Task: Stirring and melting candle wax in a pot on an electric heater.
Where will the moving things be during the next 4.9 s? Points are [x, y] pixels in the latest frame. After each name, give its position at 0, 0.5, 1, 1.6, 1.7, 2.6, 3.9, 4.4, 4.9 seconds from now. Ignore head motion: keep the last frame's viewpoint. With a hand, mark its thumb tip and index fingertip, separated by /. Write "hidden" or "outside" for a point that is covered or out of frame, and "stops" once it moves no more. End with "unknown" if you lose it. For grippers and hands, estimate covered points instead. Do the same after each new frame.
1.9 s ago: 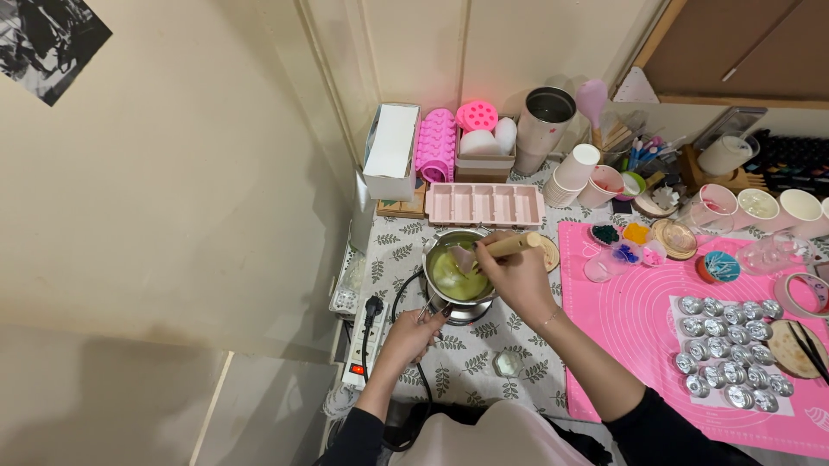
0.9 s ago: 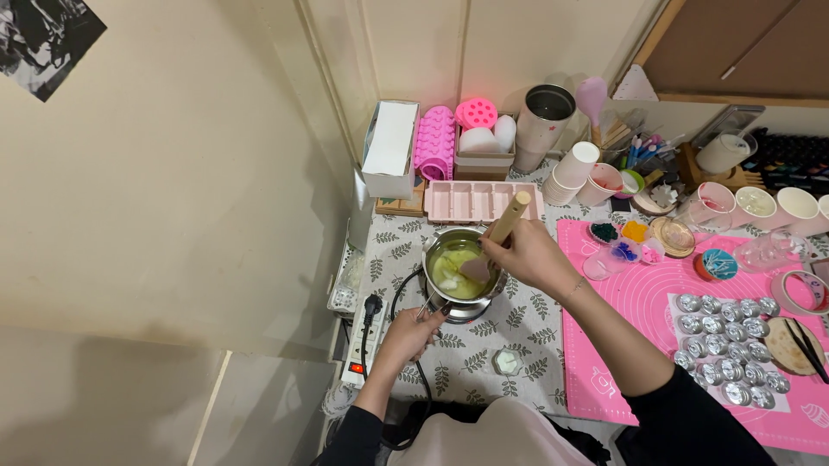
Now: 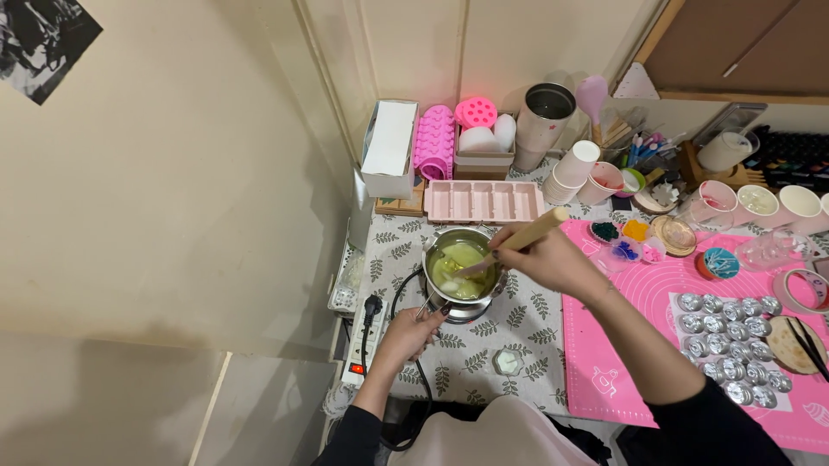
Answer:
pink silicone spatula with wooden handle: [513, 242] [491, 236] [471, 226] [503, 218] [499, 220] [505, 223] [480, 217] [513, 219] [486, 228]
right hand: [498, 255]/[494, 250] [483, 246]/[482, 242] [466, 238]/[465, 232] [498, 224]/[497, 222] [489, 230]/[492, 229] [494, 229]/[495, 228] [472, 226]/[477, 226] [499, 226]/[502, 228] [470, 235]/[479, 234]

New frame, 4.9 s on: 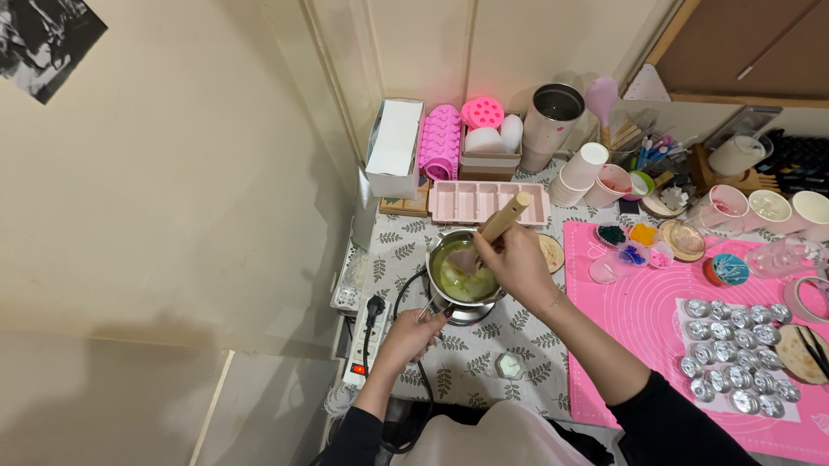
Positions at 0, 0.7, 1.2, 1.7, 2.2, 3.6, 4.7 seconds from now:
pink silicone spatula with wooden handle: [491, 230] [498, 241] [520, 230] [484, 244] [517, 220] [485, 226] [497, 222]
right hand: [475, 238]/[484, 237] [487, 243]/[492, 240] [497, 232]/[504, 234] [465, 245]/[476, 251] [499, 223]/[507, 229] [479, 238]/[481, 231] [489, 224]/[496, 225]

